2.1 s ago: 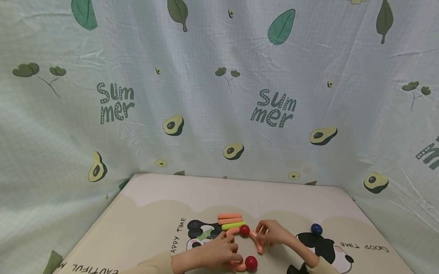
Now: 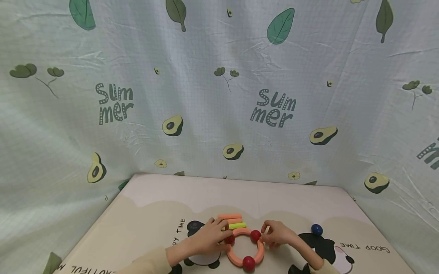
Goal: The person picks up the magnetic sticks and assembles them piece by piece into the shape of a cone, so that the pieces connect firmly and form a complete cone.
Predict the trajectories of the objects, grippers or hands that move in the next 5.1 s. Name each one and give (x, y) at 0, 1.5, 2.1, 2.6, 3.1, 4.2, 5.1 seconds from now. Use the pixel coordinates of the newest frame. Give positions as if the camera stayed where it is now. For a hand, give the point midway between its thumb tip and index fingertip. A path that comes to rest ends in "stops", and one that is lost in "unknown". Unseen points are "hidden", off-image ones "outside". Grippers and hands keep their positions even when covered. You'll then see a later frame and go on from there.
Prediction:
straight orange magnetic stick: (230, 216) (232, 214) (227, 214) (225, 210) (226, 213) (229, 221) (225, 223)
red magnetic ball: (248, 263) (247, 265) (247, 266) (247, 266) (247, 266) (243, 266) (236, 266)
curved orange magnetic stick: (260, 252) (261, 255) (262, 257) (262, 257) (263, 256) (259, 258) (252, 257)
curved orange magnetic stick: (233, 256) (232, 255) (232, 255) (232, 255) (232, 255) (230, 255) (223, 255)
left hand: (229, 243) (224, 215) (220, 213) (220, 212) (226, 215) (229, 220) (225, 221)
right hand: (258, 237) (255, 236) (257, 238) (257, 237) (257, 236) (254, 238) (248, 229)

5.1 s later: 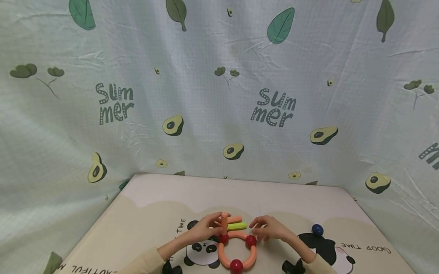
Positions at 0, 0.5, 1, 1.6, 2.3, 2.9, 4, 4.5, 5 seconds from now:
straight orange magnetic stick: (233, 219) (233, 219) (233, 219) (233, 218) (237, 218) (242, 214) (250, 221) (252, 224) (247, 224)
right hand: (248, 230) (243, 220) (233, 218) (239, 217) (238, 216) (242, 214) (246, 219) (247, 222) (244, 223)

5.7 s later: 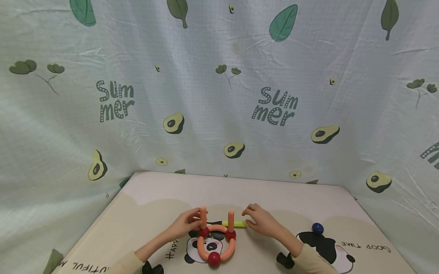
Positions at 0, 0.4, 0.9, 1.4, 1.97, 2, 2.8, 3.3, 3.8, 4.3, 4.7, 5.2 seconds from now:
straight orange magnetic stick: (204, 218) (201, 215) (203, 217) (203, 217) (209, 217) (209, 217) (220, 216) stops
straight orange magnetic stick: (231, 221) (228, 221) (228, 220) (228, 220) (233, 215) (234, 215) (241, 209) stops
lime green magnetic stick: (235, 225) (235, 225) (235, 225) (242, 227) (250, 226) (251, 226) (254, 219) (251, 226) (243, 231) stops
red magnetic ball: (230, 234) (228, 235) (228, 235) (228, 235) (233, 229) (234, 229) (241, 222) stops
red magnetic ball: (214, 259) (211, 258) (210, 258) (211, 258) (223, 255) (224, 254) (239, 248) stops
red magnetic ball: (204, 232) (201, 231) (202, 232) (202, 231) (207, 232) (208, 231) (218, 230) stops
curved orange magnetic stick: (230, 250) (227, 251) (227, 251) (227, 251) (236, 246) (237, 245) (247, 235) stops
curved orange magnetic stick: (217, 228) (215, 227) (215, 228) (215, 227) (220, 225) (220, 225) (229, 222) stops
curved orange magnetic stick: (202, 249) (199, 249) (199, 248) (199, 248) (208, 248) (209, 247) (222, 245) stops
left hand: (202, 216) (199, 214) (203, 219) (199, 226) (206, 227) (207, 226) (218, 218) (219, 212) stops
right hand: (241, 219) (237, 222) (236, 224) (242, 227) (250, 226) (250, 225) (250, 219) (248, 222) (241, 227) (238, 230) (238, 230) (259, 224)

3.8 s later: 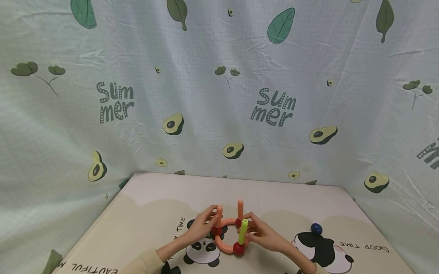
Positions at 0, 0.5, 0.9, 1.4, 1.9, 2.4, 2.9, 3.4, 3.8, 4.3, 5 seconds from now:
blue magnetic ball: (316, 229) (316, 229) (316, 229) (316, 229) (316, 228) (316, 228) (315, 227) (315, 228) (312, 223) (300, 216) (273, 206)
right hand: (240, 227) (237, 230) (237, 230) (258, 224) (289, 218) (306, 219) (309, 230) (311, 230) (308, 226) (295, 217) (268, 207)

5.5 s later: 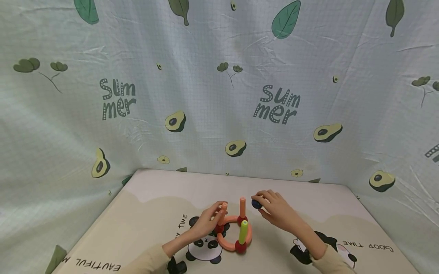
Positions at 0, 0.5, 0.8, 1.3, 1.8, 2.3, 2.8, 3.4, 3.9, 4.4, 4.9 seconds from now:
blue magnetic ball: (257, 203) (243, 203) (237, 204) (233, 205) stops
right hand: (252, 204) (239, 205) (234, 205) (230, 206) (233, 203) (238, 198) (238, 202) (236, 208) (235, 209) (235, 208) (243, 212)

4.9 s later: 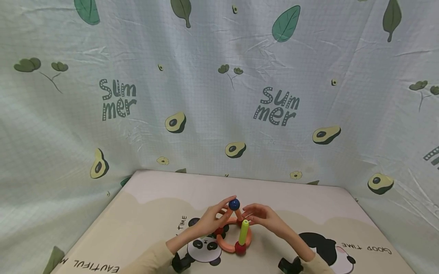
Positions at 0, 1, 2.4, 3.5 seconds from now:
left hand: (229, 206) (230, 206) (231, 209) (226, 219)
right hand: (243, 213) (238, 225) (235, 221) (238, 233)

